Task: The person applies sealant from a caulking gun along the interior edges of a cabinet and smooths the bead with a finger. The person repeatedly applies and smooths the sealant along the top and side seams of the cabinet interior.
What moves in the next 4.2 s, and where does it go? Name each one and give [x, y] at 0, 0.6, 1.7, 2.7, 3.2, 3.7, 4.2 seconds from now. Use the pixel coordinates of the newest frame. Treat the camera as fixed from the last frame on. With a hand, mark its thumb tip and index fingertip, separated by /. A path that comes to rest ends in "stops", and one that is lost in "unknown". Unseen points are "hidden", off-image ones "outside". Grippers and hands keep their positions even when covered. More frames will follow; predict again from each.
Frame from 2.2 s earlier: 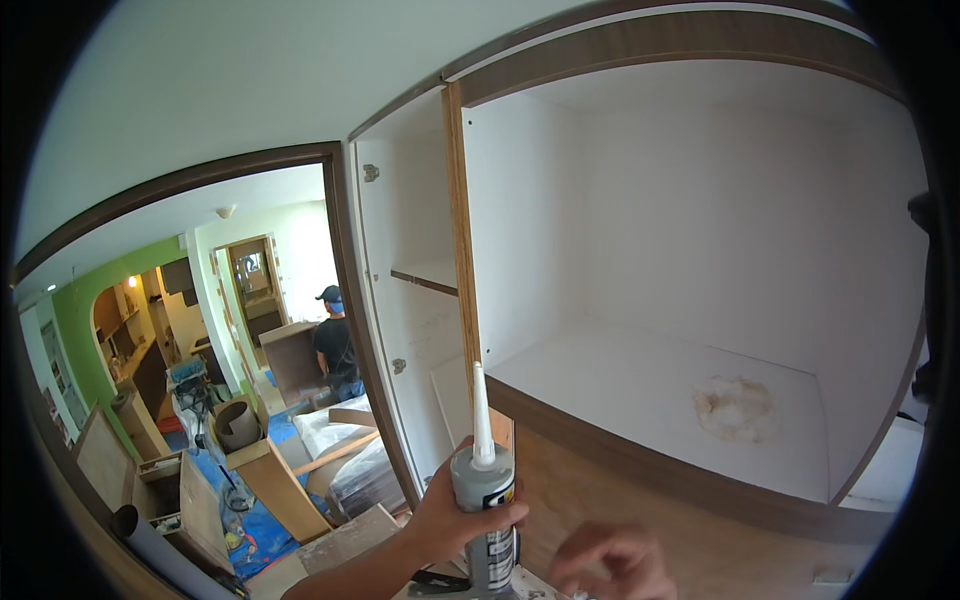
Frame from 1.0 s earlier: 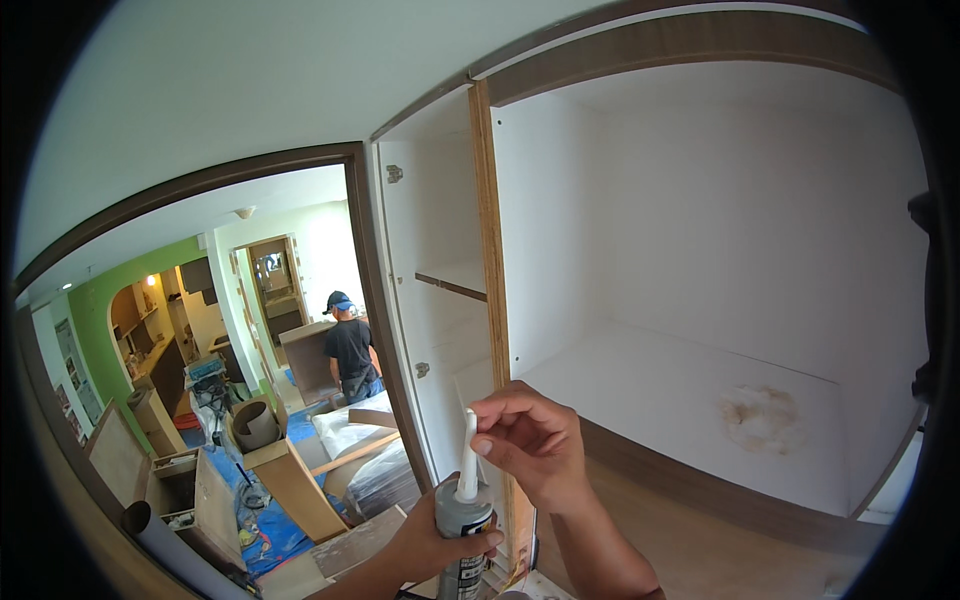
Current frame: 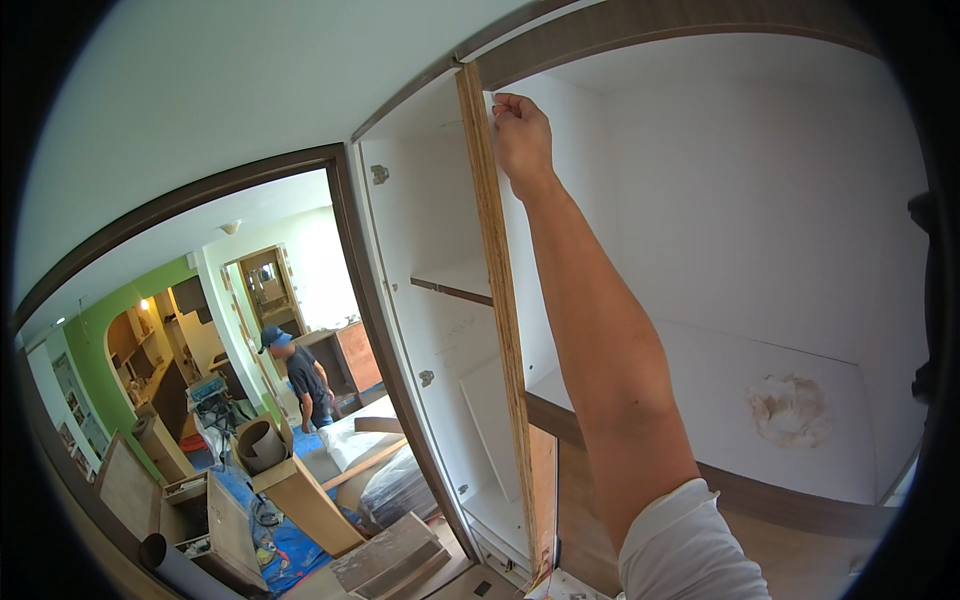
grey caulking gun with sealant cartridge: hidden hidden hidden [489, 350] [475, 334] stops
left hand: outside outside outside [510, 301]/[478, 282] [491, 299]/[462, 291] stops
right hand: [504, 117]/[498, 103] [499, 115]/[498, 101] [512, 120]/[505, 105] [530, 122]/[518, 102] [502, 82]/[488, 62] [498, 89]/[470, 60] [495, 108]/[468, 80]

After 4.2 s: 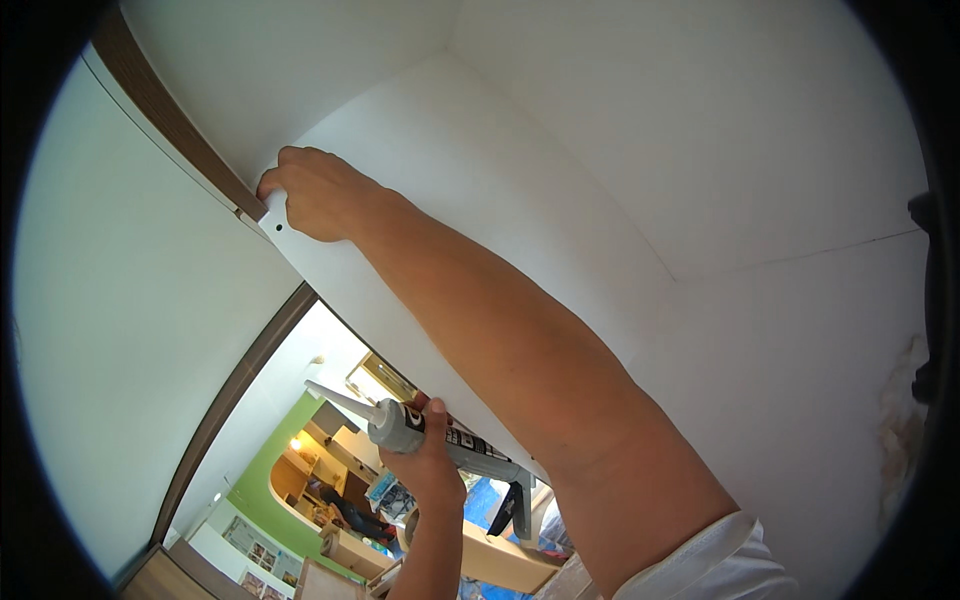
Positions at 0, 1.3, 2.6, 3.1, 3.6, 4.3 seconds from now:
grey caulking gun with sealant cartridge: [444, 442] [445, 441] outside outside outside outside
crumpled stained white rag: [900, 427] [900, 427] [907, 406] [750, 407] [792, 398] [792, 398]
left hand: [436, 400]/[416, 406] [438, 400]/[414, 397] outside outside outside outside

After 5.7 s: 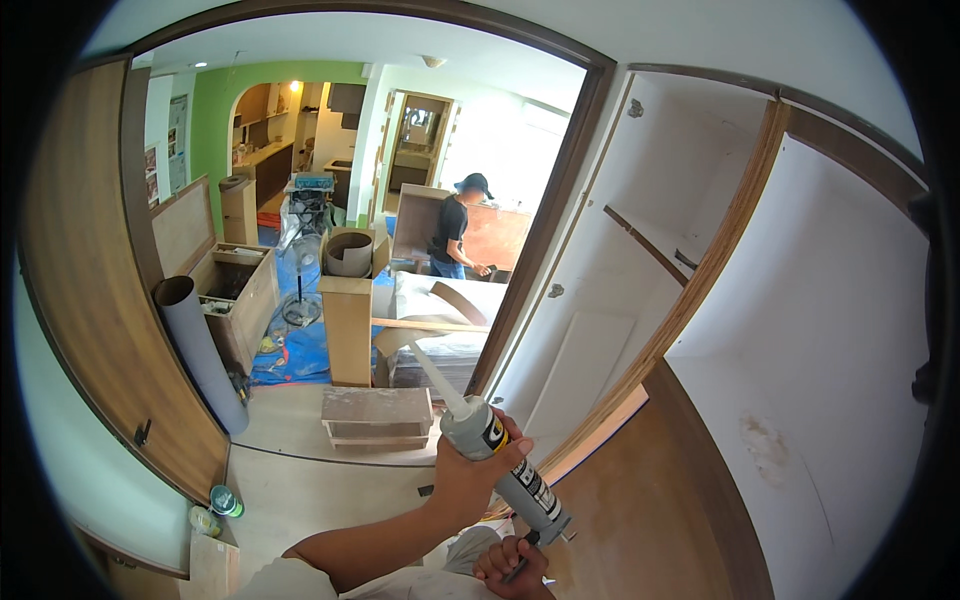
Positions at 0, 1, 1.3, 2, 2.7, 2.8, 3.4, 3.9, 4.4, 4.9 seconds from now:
grey caulking gun with sealant cartridge: [507, 469] [519, 518] [518, 521] [523, 509] [552, 390] [609, 328] [687, 271] [691, 268] [693, 263] [686, 261]
left hand: [526, 448]/[502, 419] [553, 538]/[547, 487] [547, 544]/[548, 486] [557, 510]/[553, 480] [580, 381]/[569, 355] [640, 310]/[628, 280] [715, 261]/[705, 232] [714, 263]/[704, 236] [718, 265]/[710, 240] [708, 264]/[700, 231]
right hand: [523, 543]/[510, 563] [551, 482]/[568, 448] [554, 472]/[566, 448] [743, 370]/[739, 341] [804, 231]/[806, 218] [803, 219]/[804, 206] [804, 182]/[808, 164] [803, 164]/[799, 125] [796, 161]/[791, 124] [810, 177]/[802, 130]

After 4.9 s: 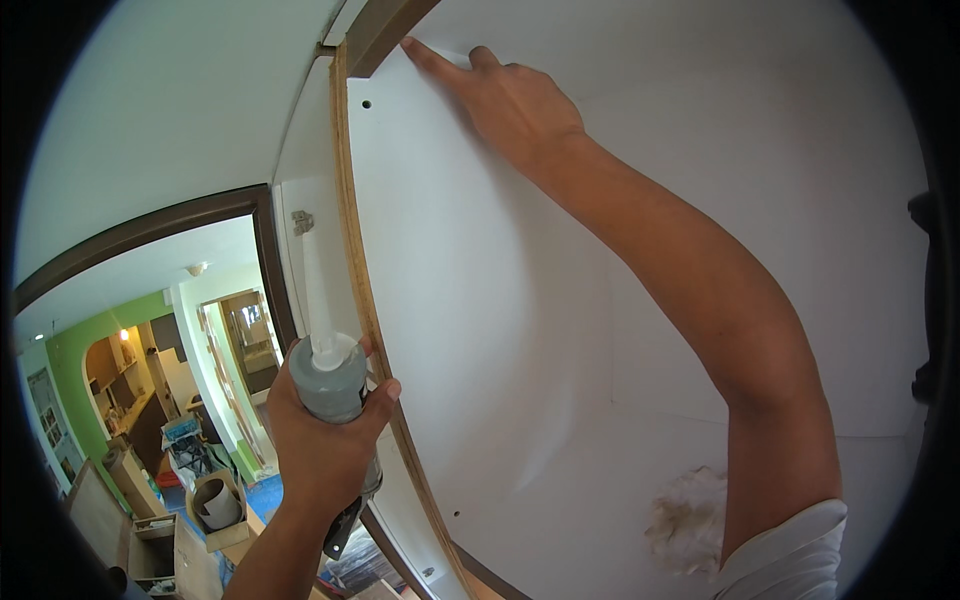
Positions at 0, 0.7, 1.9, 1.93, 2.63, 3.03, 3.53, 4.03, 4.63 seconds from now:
grey caulking gun with sealant cartridge: [342, 420] [341, 421] [353, 443] [350, 447] outside hidden hidden hidden hidden
crumpled stained white rag: [689, 522] [689, 522] [689, 522] [689, 522] [689, 532] [721, 524] stops
left hand: [392, 392]/[345, 352] [391, 393]/[347, 354] [402, 388]/[375, 352] [395, 392]/[370, 352] outside outside unknown
right hand: [498, 97]/[420, 46] [457, 91]/[401, 49] [700, 364]/[679, 337] [717, 421]/[702, 390] [716, 554]/[742, 538] unknown

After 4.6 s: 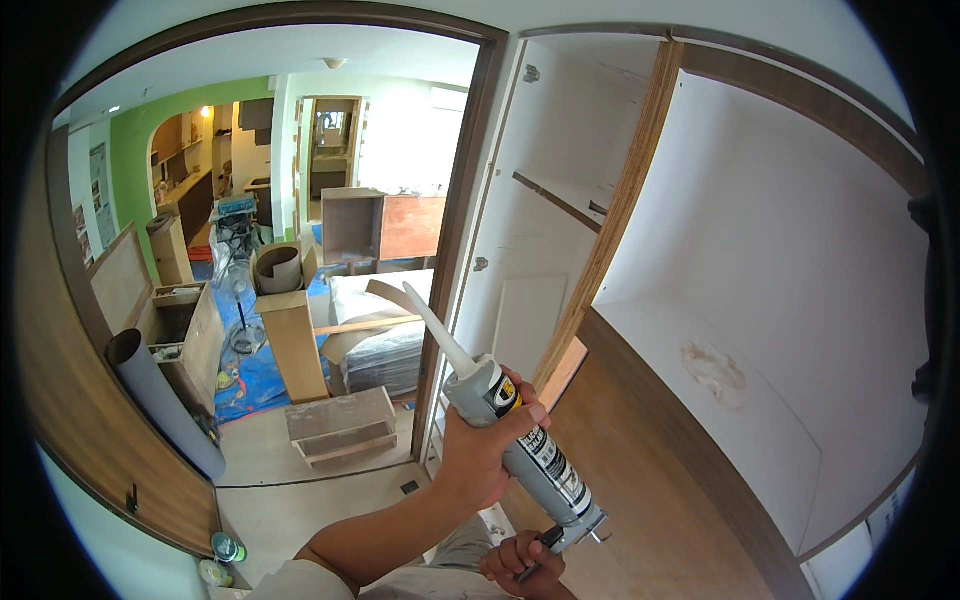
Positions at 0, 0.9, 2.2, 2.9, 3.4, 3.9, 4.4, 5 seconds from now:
grey caulking gun with sealant cartridge: [521, 447] [506, 481] [497, 410] [595, 213] stops
left hand: [536, 412]/[513, 381] [535, 491]/[538, 452] [532, 392]/[521, 369] [634, 194]/[614, 170] [621, 193]/[607, 166] [633, 193]/[612, 171] stops
right hand: [535, 546]/[528, 565] [613, 469]/[623, 441] [693, 258]/[683, 234] [722, 115]/[723, 102] [719, 102]/[716, 90] [716, 92]/[713, 89] [707, 83]/[701, 87] [690, 79]/[685, 68]

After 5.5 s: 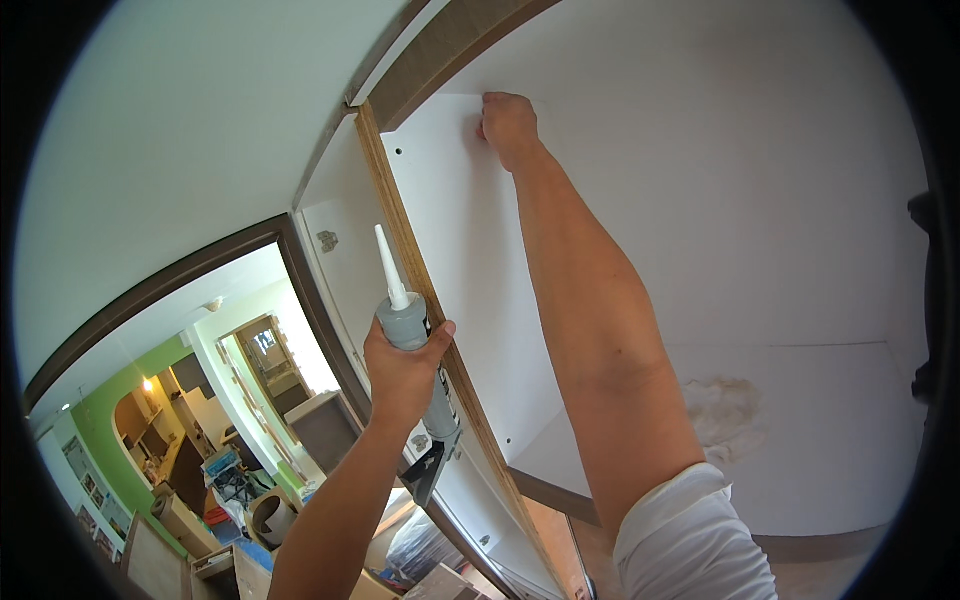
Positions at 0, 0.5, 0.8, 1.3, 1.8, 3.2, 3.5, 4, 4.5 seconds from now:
grey caulking gun with sealant cartridge: [425, 375] [423, 378] [423, 380] [422, 379] [423, 378] outside outside outside outside
crumpled stained white rag: [722, 420] [722, 420] [722, 420] [722, 420] [722, 420] [669, 442] [624, 496] outside outside
left hand: [452, 325]/[418, 314] [450, 325]/[416, 312] [450, 326]/[415, 314] [448, 326]/[414, 314] [451, 328]/[417, 314] outside outside outside outside
right hand: [490, 106]/[479, 100] [451, 117]/[446, 119] [418, 117]/[409, 117] [473, 118]/[463, 114] [462, 114]/[464, 118] [702, 430]/[705, 422] [677, 456]/[680, 450] outside outside

